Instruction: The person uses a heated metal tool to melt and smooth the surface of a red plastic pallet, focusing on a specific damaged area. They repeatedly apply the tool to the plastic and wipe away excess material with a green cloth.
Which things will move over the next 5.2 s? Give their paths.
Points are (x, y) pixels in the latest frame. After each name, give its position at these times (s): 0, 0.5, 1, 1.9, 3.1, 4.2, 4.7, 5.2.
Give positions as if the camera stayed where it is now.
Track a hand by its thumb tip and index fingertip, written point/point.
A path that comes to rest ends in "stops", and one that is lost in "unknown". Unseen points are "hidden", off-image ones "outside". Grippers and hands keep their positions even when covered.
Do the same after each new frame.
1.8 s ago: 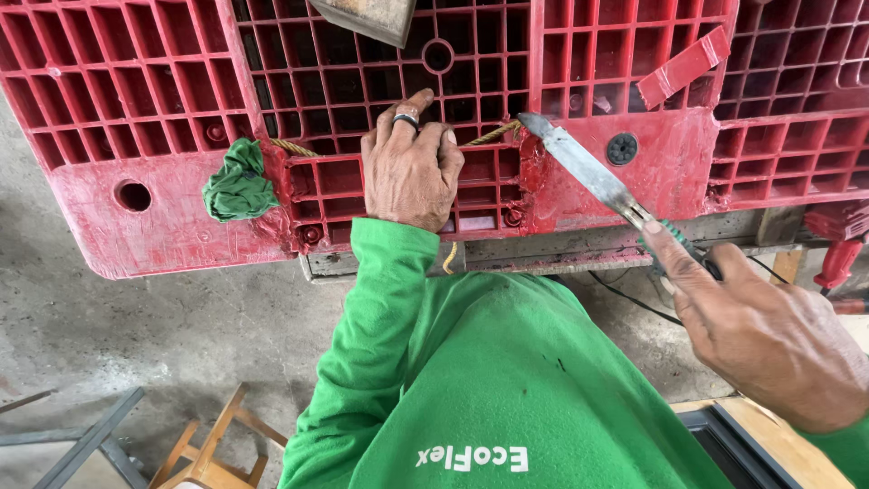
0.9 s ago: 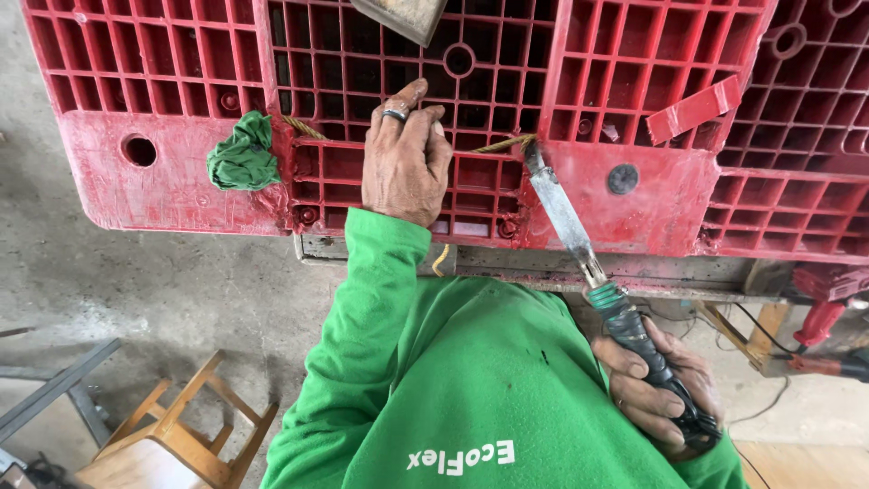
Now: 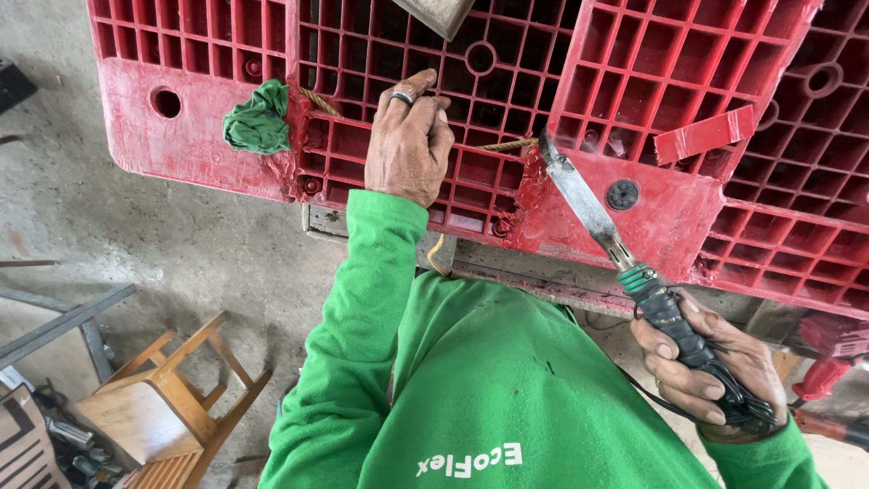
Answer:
heated metal tool with green handle: (634, 276) (631, 252) (606, 290) (596, 284) (500, 275) (494, 300) (500, 289) (523, 292)
right hand: (693, 299)/(656, 309) (657, 332)/(655, 263) (621, 365)/(630, 290) (602, 373)/(617, 291) (462, 345)/(510, 301) (465, 364)/(509, 320) (476, 354)/(514, 308) (485, 357)/(531, 306)

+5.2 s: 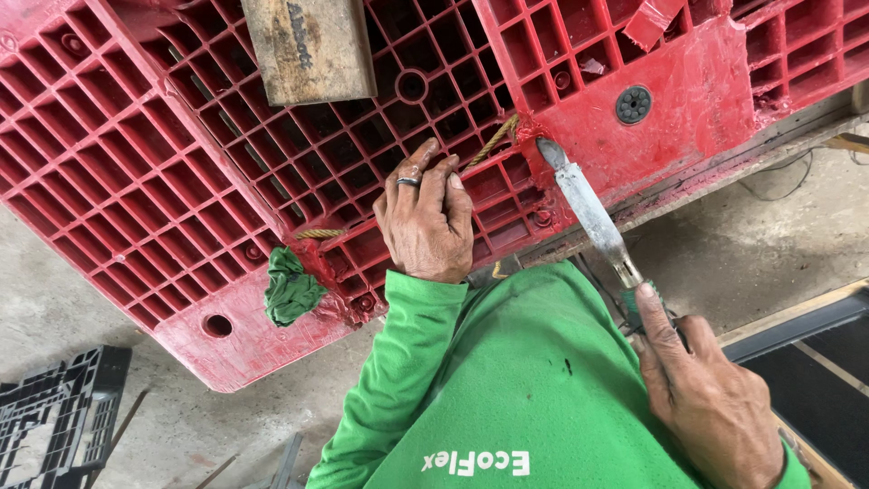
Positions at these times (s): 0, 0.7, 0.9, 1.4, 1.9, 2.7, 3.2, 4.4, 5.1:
heated metal tool with green handle: (627, 272) (676, 258) (678, 242) (692, 179) (711, 186) (697, 165) (727, 160) (714, 167) (648, 185)
crumpled green cloth: (291, 288) (291, 288) (291, 288) (288, 297) (286, 339) (492, 285) (530, 141) (521, 204) (464, 145)
left hand: (456, 179)/(452, 161) (457, 178)/(452, 158) (452, 184)/(448, 161) (335, 293)/(290, 272) (293, 332)/(261, 318) (510, 286)/(473, 265) (534, 151)/(518, 120) (522, 215)/(515, 189) (477, 153)/(465, 135)
right hand: (634, 350)/(646, 281) (708, 340)/(704, 264) (722, 318)/(705, 242) (756, 239)/(729, 179) (799, 221)/(739, 179) (789, 207)/(727, 160) (795, 216)/(772, 157) (779, 225)/(754, 161) (713, 249)/(702, 187)

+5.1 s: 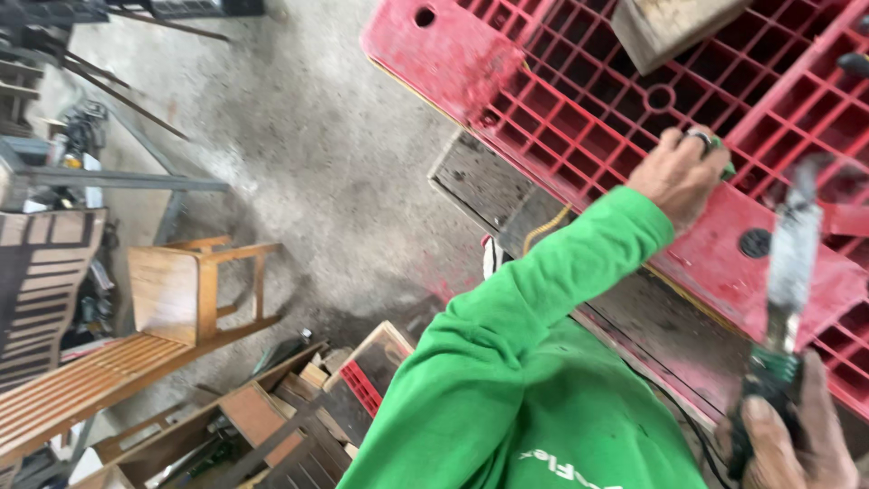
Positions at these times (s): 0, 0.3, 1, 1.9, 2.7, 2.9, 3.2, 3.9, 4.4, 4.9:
heated metal tool with green handle: (781, 333) (784, 361) (791, 427) (776, 413) (806, 420) (768, 445) (793, 442) (775, 441) (771, 418) (813, 419)
crumpled green cloth: (718, 162) (707, 209) (589, 81) (761, 144) (753, 146) (754, 147) (757, 148) (758, 146) (767, 150) (759, 152)
left hand: (705, 182)/(722, 162) (678, 242)/(705, 226) (589, 92)/(601, 67) (753, 148)/(774, 110) (753, 149)/(769, 113) (751, 149)/(770, 114) (755, 149)/(771, 115) (755, 149)/(771, 113) (762, 150)/(781, 116) (758, 151)/(773, 117)

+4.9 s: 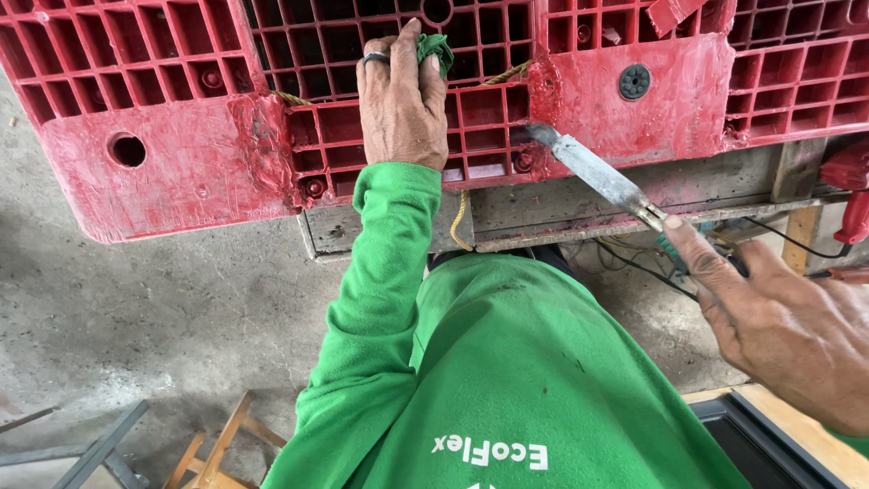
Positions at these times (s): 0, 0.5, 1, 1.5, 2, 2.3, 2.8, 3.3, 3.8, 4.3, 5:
heated metal tool with green handle: (653, 217) (662, 207) (662, 206) (668, 205) (665, 210) (669, 185) (646, 200) (618, 187) (643, 170) (662, 166) (652, 172)
crumpled green cloth: (433, 56) (433, 55) (432, 55) (437, 53) (430, 51) (433, 49) (450, 38) (463, 45) (463, 43) (462, 37) (462, 35)
left hand: (431, 57)/(412, 20) (431, 57)/(412, 21) (432, 56)/(412, 19) (434, 56)/(414, 19) (431, 55)/(413, 19) (432, 52)/(413, 15) (454, 56)/(440, 12) (466, 66)/(459, 21) (464, 62)/(453, 18) (462, 53)/(452, 12) (462, 51)/(452, 10)
right hand: (703, 299)/(684, 226) (721, 287)/(690, 218) (721, 290)/(692, 215) (720, 282)/(694, 212) (717, 287)/(695, 217) (703, 258)/(691, 182) (656, 273)/(669, 200) (625, 259)/(641, 187) (664, 239)/(665, 168) (694, 237)/(689, 166) (683, 258)/(675, 180)

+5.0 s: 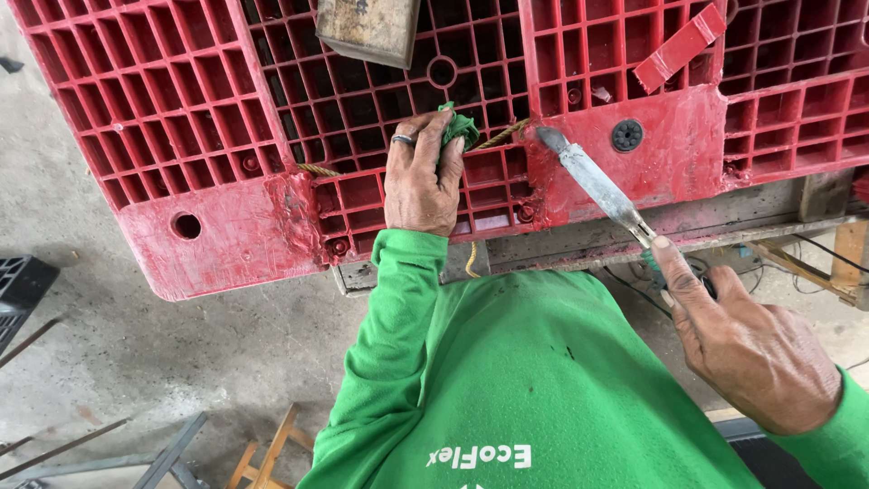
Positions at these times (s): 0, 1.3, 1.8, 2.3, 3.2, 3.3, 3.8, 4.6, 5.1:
heated metal tool with green handle: (644, 236) (614, 274) (607, 266) (593, 267) (555, 267) (554, 265) (561, 271) (580, 270) (585, 267)
right hand: (677, 318)/(665, 245) (641, 338)/(638, 268) (631, 329)/(632, 265) (603, 335)/(614, 271) (541, 340)/(573, 279) (536, 342)/(569, 280) (539, 345)/(571, 284) (571, 349)/(597, 282) (575, 352)/(597, 286)

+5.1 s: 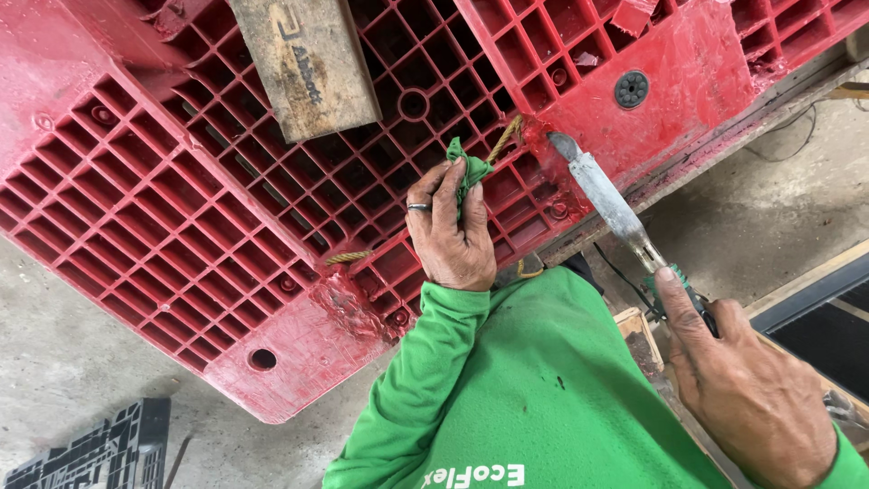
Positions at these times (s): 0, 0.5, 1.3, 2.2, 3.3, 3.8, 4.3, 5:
heated metal tool with green handle: (652, 258) (674, 247) (729, 136) (744, 114) (774, 135) (770, 137) (768, 127) (753, 98)
left hand: (481, 188)/(461, 162) (483, 189)/(466, 162) (481, 175)/(459, 153) (485, 168)/(462, 148) (475, 170)/(451, 156) stops
right hand: (673, 351)/(673, 277) (711, 334)/(701, 263) (818, 176)/(764, 128) (845, 137)/(775, 102) outside/(794, 111) outside/(789, 112) outside/(790, 109) (860, 130)/(781, 93)

